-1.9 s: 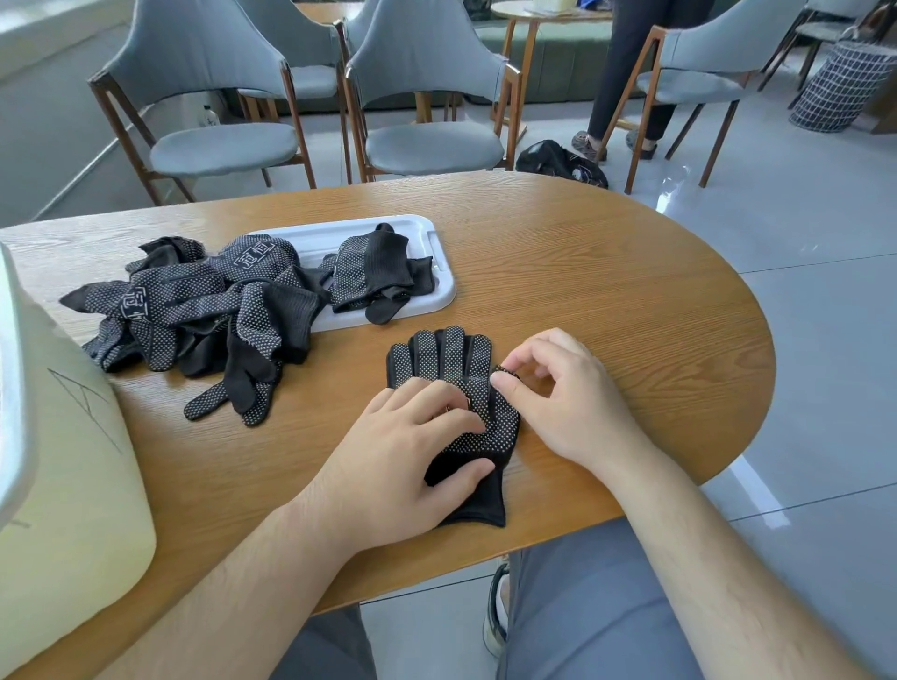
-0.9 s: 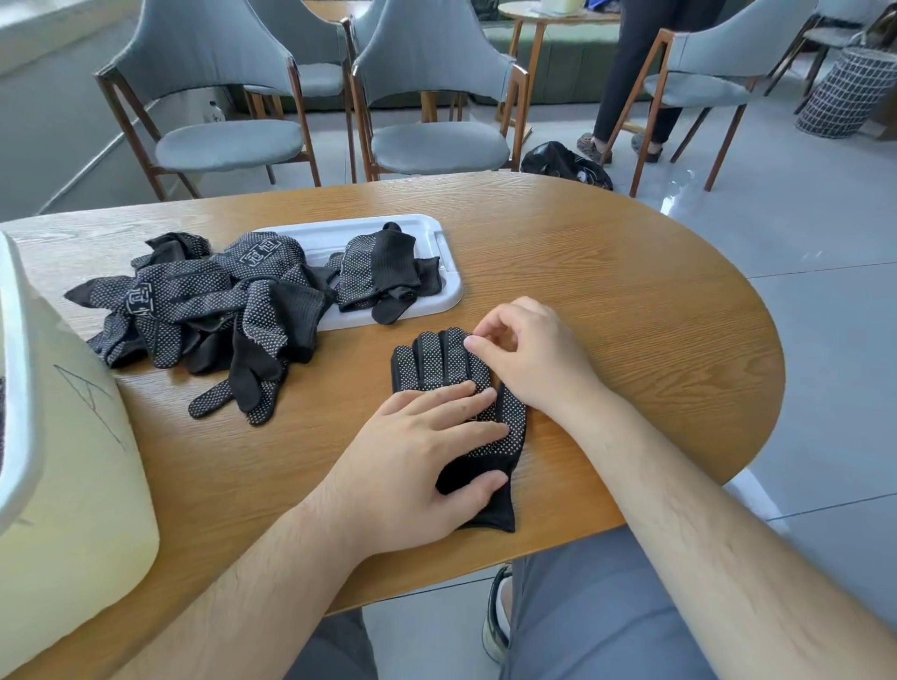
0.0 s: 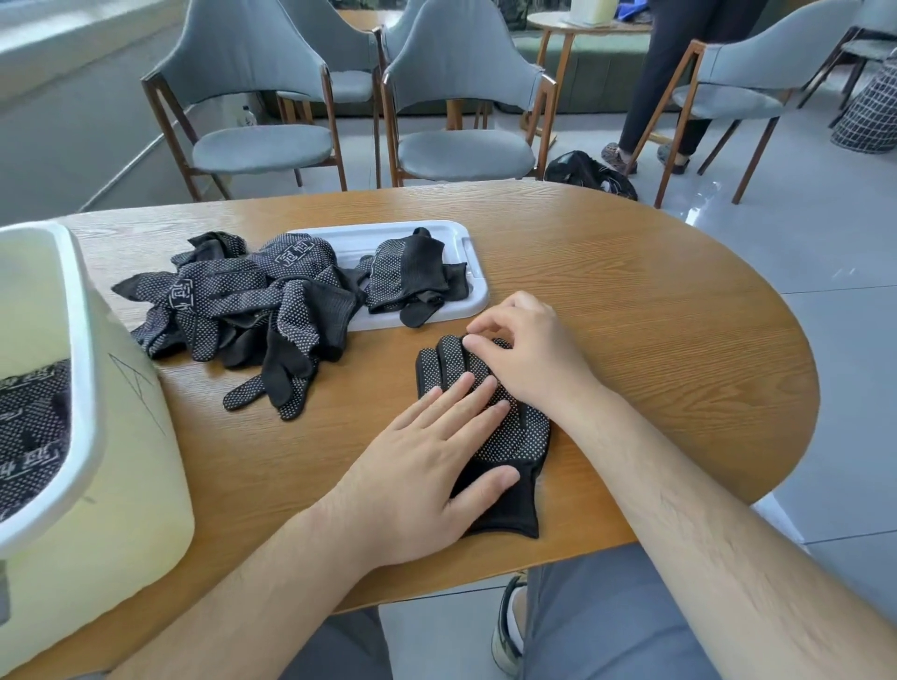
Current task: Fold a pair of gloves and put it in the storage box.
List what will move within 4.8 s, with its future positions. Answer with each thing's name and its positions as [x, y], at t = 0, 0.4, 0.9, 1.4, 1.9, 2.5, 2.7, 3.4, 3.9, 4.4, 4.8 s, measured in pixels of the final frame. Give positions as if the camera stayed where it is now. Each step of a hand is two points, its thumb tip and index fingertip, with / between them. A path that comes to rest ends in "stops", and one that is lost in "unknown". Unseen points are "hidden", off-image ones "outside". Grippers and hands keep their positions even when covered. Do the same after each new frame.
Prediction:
left hand: [513, 468]/[508, 391] [480, 472]/[465, 434] [473, 471]/[459, 411] [468, 465]/[461, 413] [479, 474]/[480, 418] [480, 475]/[481, 421] [480, 475]/[481, 421] [481, 474]/[481, 418] [493, 488]/[499, 426] [490, 487]/[489, 414] [487, 476]/[487, 417]
right hand: [465, 331]/[466, 331] [432, 340]/[436, 348] [473, 317]/[472, 313] [470, 329]/[472, 321] [500, 339]/[503, 347] [456, 327]/[482, 325] [441, 331]/[482, 323] [452, 300]/[475, 313] [520, 369]/[530, 358] [496, 347]/[510, 322] [518, 403]/[503, 379]

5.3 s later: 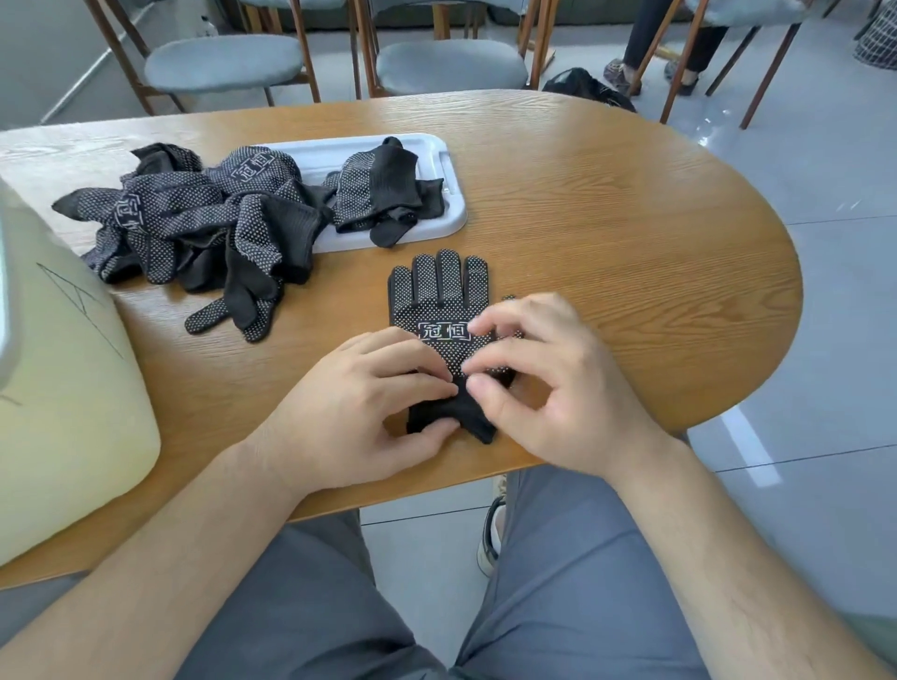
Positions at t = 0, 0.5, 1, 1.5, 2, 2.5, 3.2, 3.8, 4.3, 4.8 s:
pair of black dotted gloves: [448, 346] [452, 340] [450, 338] [452, 337] [453, 334] [457, 339] [462, 344] [458, 322] [454, 305] [421, 266]
left hand: [456, 414]/[451, 390] [456, 430]/[451, 385] [441, 392]/[444, 379] [429, 367]/[439, 357] [440, 387]/[436, 354] [431, 330]/[432, 317] [445, 349]/[429, 338] [459, 338]/[434, 304] [415, 277]/[393, 293] [401, 243]/[406, 244]
right hand: [472, 372]/[471, 365] [510, 411]/[472, 369] [482, 389]/[479, 388] [471, 363]/[469, 356] [495, 375]/[479, 347] [492, 337]/[482, 323] [490, 357]/[482, 315] [485, 282]/[486, 307] [477, 277]/[472, 280] [457, 239]/[448, 236]

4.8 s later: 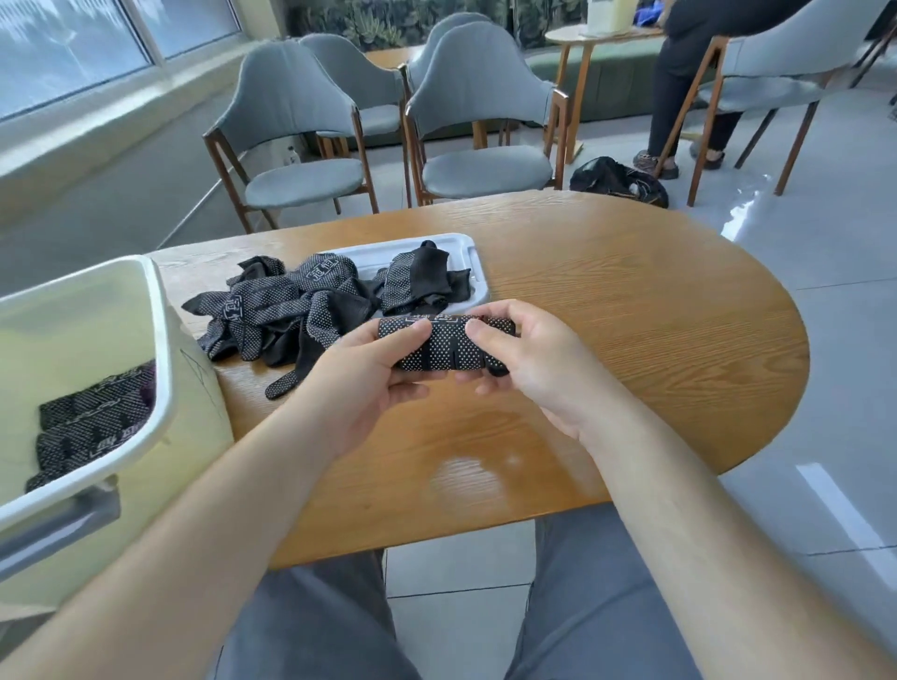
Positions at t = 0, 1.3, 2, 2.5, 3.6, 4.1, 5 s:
pair of black dotted gloves: [446, 344] [129, 387] [116, 375] stops
black dotted glove: [415, 278] [415, 278] [415, 278] hidden [422, 271] [466, 253] [513, 337]
left hand: [427, 328]/[433, 327] [65, 375]/[72, 379] unknown
right hand: [470, 323]/[465, 321] [83, 369]/[109, 370] unknown

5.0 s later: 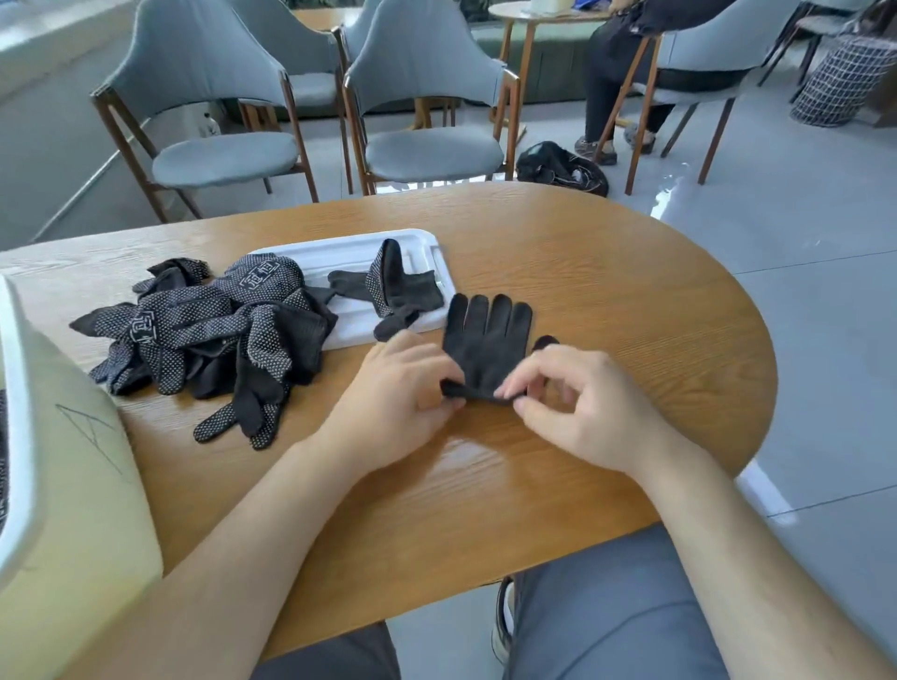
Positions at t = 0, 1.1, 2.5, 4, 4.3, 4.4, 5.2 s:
black dotted glove: [486, 351] [487, 407] [487, 407] [486, 410] [489, 369] [497, 352] [471, 349]
black dotted glove: [388, 290] [386, 277] [463, 289] [488, 403] [496, 376] [504, 362] [473, 349]
left hand: [458, 401]/[460, 386] [395, 310]/[391, 289] [439, 229]/[439, 238] [472, 470]/[463, 456] [473, 390]/[456, 382] [487, 360]/[448, 364] [454, 263]/[438, 283]
right hand: [520, 403]/[507, 400] [416, 290]/[404, 276] [508, 249]/[504, 239] [515, 505]/[506, 451] [516, 378]/[515, 373] [517, 342]/[521, 343] [498, 266]/[498, 266]

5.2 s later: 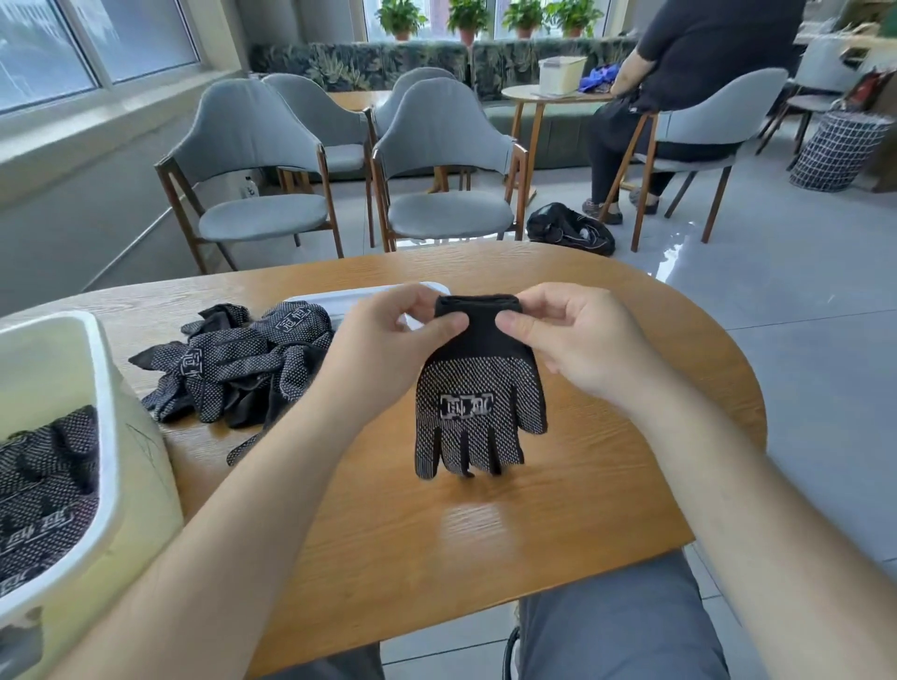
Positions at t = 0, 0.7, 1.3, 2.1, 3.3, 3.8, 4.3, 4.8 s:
black dotted glove: [478, 390] [471, 408] [485, 450] stops
black dotted glove: [478, 386] [470, 402] [486, 445] stops
left hand: [464, 314]/[449, 330] [459, 461]/[453, 449] [490, 481]/[470, 482] [503, 487]/[513, 445] stops
right hand: [501, 316]/[500, 317] [502, 463]/[496, 449] [539, 417]/[533, 414] [527, 402]/[529, 398] [498, 369]/[498, 355] [474, 357]/[478, 363] [463, 363]/[462, 354] [447, 373]/[457, 374]

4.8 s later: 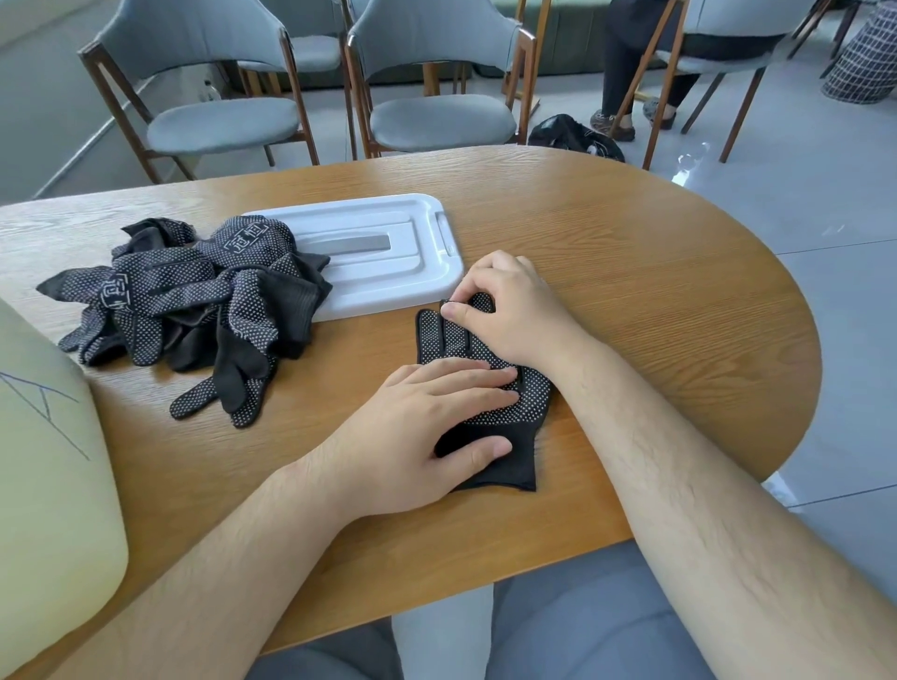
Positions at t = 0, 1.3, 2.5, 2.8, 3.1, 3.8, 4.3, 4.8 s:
black dotted glove: [486, 388] [480, 390] [484, 372] [482, 372] [482, 369] [485, 384] [482, 374] [486, 393]
left hand: [507, 436]/[515, 391] [462, 386]/[453, 366] [468, 419]/[469, 390] [457, 399]/[477, 355] [456, 401]/[467, 383] [465, 414]/[466, 389] [465, 381]/[461, 365] [463, 382]/[459, 348]
right hand: [441, 303]/[453, 304] [496, 411]/[485, 365] [513, 409]/[512, 402] [499, 393]/[501, 375] [507, 442]/[503, 388] [522, 413]/[508, 376] [503, 408]/[503, 367] [513, 388]/[513, 380]

